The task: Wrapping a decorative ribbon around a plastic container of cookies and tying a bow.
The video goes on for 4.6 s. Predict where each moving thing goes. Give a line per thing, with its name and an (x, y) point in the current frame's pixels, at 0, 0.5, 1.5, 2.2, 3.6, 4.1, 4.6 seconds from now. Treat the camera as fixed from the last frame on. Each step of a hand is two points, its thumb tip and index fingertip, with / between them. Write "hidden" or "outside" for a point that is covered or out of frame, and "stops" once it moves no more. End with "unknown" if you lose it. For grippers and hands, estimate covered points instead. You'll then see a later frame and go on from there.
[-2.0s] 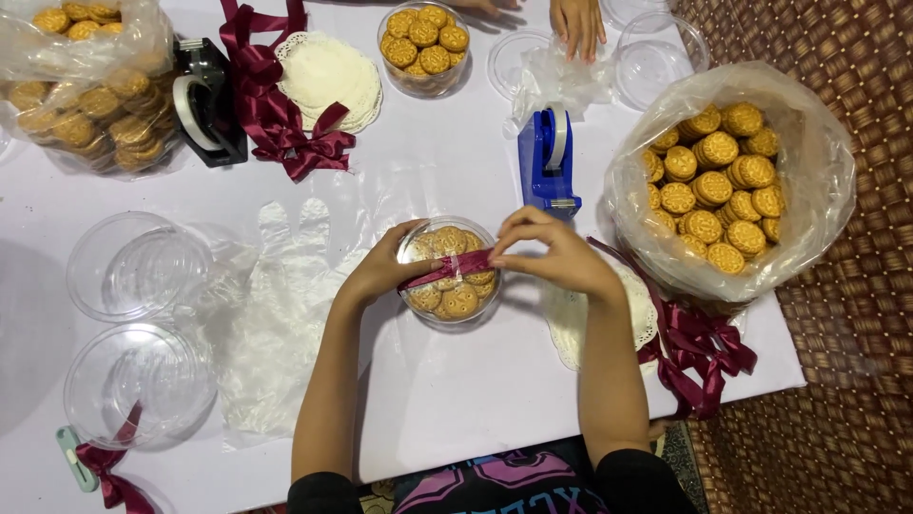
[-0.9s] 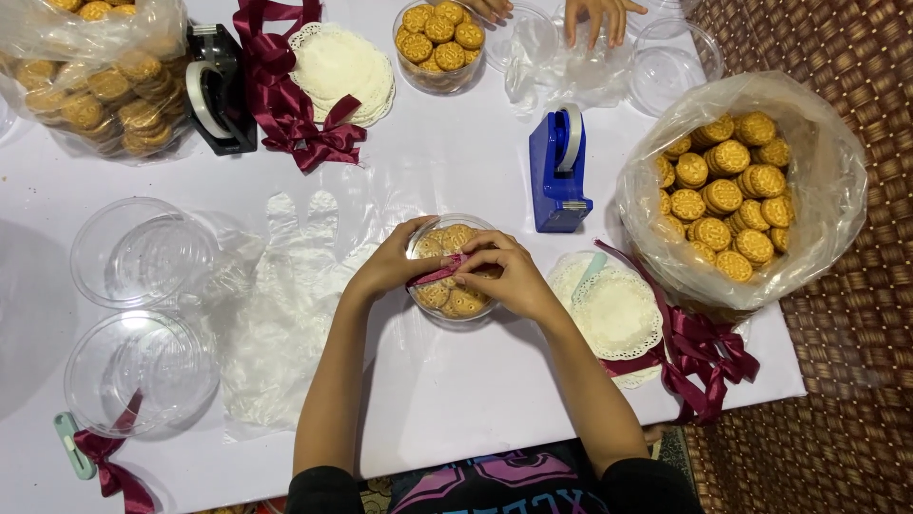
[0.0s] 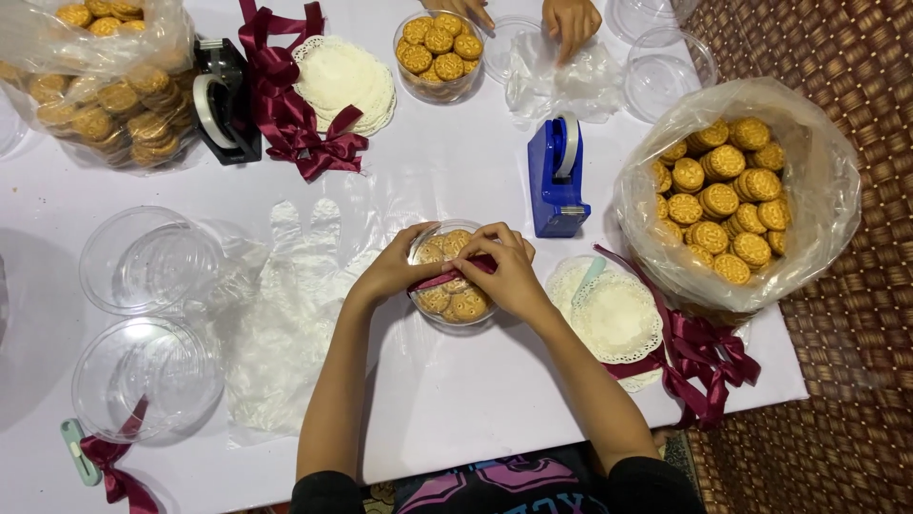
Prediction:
burgundy ribbon strip: (449, 274) (452, 273) (449, 273) (452, 274) (479, 264) (450, 267) (450, 267)
left hand: (454, 273)/(438, 227) (455, 272)/(437, 226) (454, 270)/(439, 224) (457, 271)/(441, 226) (474, 260)/(452, 214) (447, 246)/(439, 219) (458, 238)/(455, 217)
right hand: (457, 266)/(460, 260) (459, 254)/(462, 249) (457, 255)/(460, 249) (454, 257)/(467, 220) (508, 232)/(505, 219) (619, 233)/(620, 223) (740, 337)/(738, 325)

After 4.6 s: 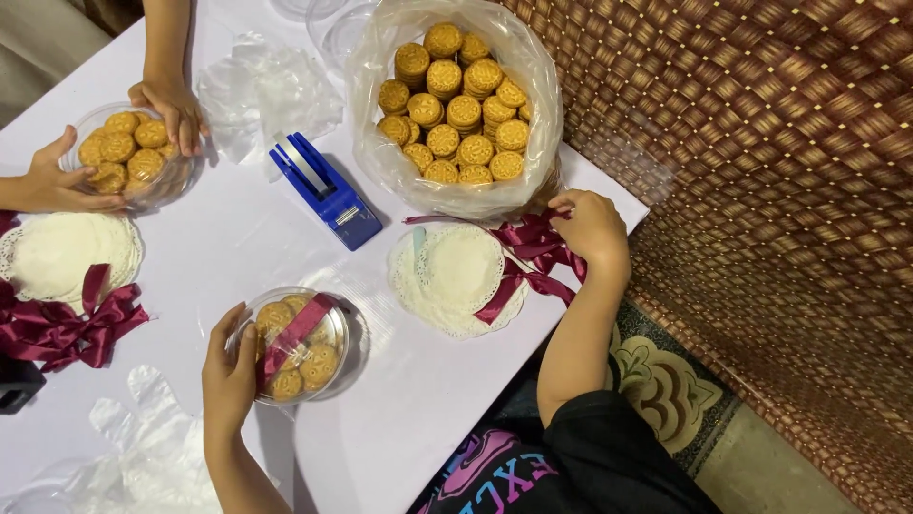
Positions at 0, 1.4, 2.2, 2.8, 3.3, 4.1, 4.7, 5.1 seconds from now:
round clear plastic container of cookies: (295, 344) (281, 357) stops
burgundy satin bow: (542, 237) (263, 343) (255, 341) (238, 337) (250, 336) (284, 346) (287, 340) (294, 332)
left hand: (249, 329)/(245, 307) (263, 366)/(253, 350) (269, 345)/(261, 329) (226, 330)/(233, 321) (239, 326)/(238, 318) (266, 358)/(257, 348) (276, 350)/(269, 339) (276, 349)/(271, 340)
right hand: (555, 220)/(549, 210) (272, 351)/(245, 335) (233, 339)/(228, 330) (259, 341)/(233, 302) (264, 351)/(240, 319) (292, 331)/(286, 323) (294, 332)/(281, 322) (322, 226)/(319, 219)

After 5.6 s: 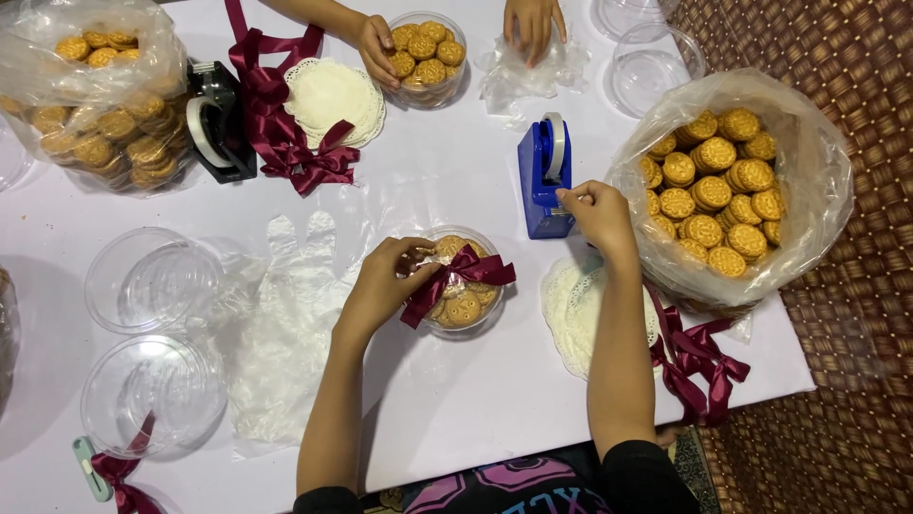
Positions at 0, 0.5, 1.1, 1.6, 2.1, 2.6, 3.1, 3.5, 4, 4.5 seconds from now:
piece of clear tape: hidden (560, 214) (562, 232) (560, 247) (557, 257) (450, 285) (448, 281) hidden hidden hidden
left hand: (438, 270)/(434, 247) (431, 286)/(425, 247) (430, 288)/(424, 251) (428, 290)/(423, 257) (429, 293)/(423, 261) (433, 288)/(433, 263) stops
right hand: (564, 194)/(567, 199) (572, 209)/(570, 220) (570, 236)/(569, 244) (565, 246)/(563, 250) (565, 264)/(560, 257) (458, 292)/(458, 282) (453, 295)/(454, 285) (449, 293)/(451, 280) (449, 278)/(449, 268) (449, 260)/(448, 252)

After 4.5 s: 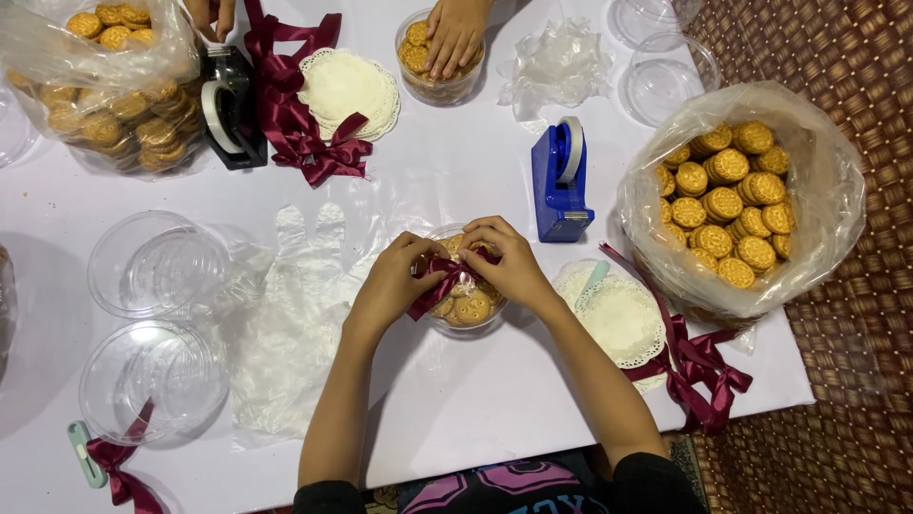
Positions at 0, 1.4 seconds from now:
left hand: (442, 280)/(444, 260) (421, 257)/(419, 240)
right hand: (462, 257)/(462, 249) (507, 230)/(489, 218)

